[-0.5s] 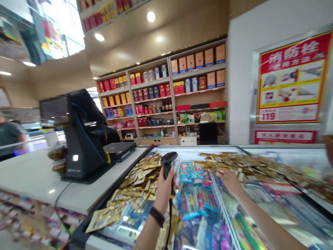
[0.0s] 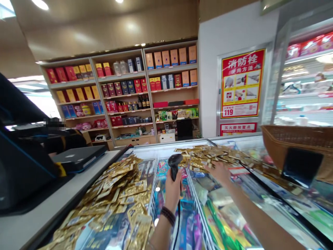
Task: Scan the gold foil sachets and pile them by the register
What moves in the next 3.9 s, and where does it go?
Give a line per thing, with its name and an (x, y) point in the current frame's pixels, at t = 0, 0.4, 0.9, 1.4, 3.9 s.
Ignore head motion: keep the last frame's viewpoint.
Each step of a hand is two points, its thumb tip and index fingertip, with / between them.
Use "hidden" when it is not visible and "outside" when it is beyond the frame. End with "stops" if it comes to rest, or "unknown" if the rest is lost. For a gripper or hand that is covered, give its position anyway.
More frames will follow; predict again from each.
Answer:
black handheld barcode scanner: (174, 165) (182, 171) (193, 178) (192, 177) (159, 165)
right hand: (206, 165)/(210, 165) (209, 165)/(212, 165) (205, 167)/(207, 167) (206, 167)/(207, 168) (222, 163)/(221, 156)

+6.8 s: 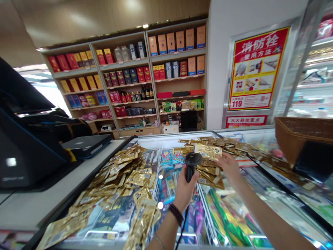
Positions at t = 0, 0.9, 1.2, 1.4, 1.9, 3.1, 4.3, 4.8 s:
black handheld barcode scanner: (191, 165) (100, 180) (102, 178) (102, 177) (159, 154) (196, 168) (184, 165) (103, 179)
gold foil sachet: (208, 151) (145, 167) (143, 175) (143, 175) hidden hidden hidden hidden
gold foil sachet: hidden hidden hidden hidden hidden (205, 158) (201, 159) (138, 173)
left hand: (201, 170)/(193, 169) (106, 179)/(107, 185) (109, 178)/(109, 183) (110, 176)/(108, 183) (169, 156)/(163, 165) (206, 174)/(197, 173) (192, 166)/(186, 171) (111, 177)/(111, 184)
right hand: (215, 153)/(218, 154) (149, 164)/(152, 161) (152, 167)/(153, 160) (166, 159)/(166, 153) (213, 165)/(213, 160) (203, 161)/(206, 153) (204, 157)/(207, 158) (153, 167)/(158, 161)

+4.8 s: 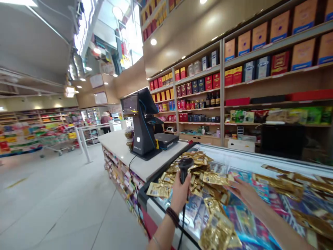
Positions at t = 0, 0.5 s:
left hand: (193, 170)/(187, 176) (199, 174)/(190, 180)

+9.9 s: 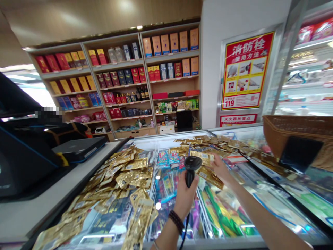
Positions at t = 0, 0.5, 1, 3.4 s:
black handheld barcode scanner: (191, 169) (192, 168) (193, 169) (89, 188)
gold foil sachet: (202, 157) (202, 157) (202, 157) (136, 166)
left hand: (199, 174)/(193, 177) (199, 174)/(193, 176) (201, 174)/(195, 176) (99, 184)/(97, 195)
right hand: (207, 160)/(205, 154) (207, 161)/(206, 156) (207, 161)/(205, 155) (154, 151)/(157, 149)

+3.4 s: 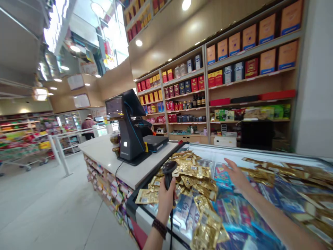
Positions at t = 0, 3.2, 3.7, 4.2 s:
black handheld barcode scanner: (169, 173) (309, 217) (229, 188) (185, 172)
gold foil sachet: hidden outside (290, 194) (201, 164)
left hand: (177, 173)/(171, 181) outside/(310, 229) unknown
right hand: (219, 161)/(220, 161) outside (303, 200)/(310, 193) (205, 162)/(209, 160)

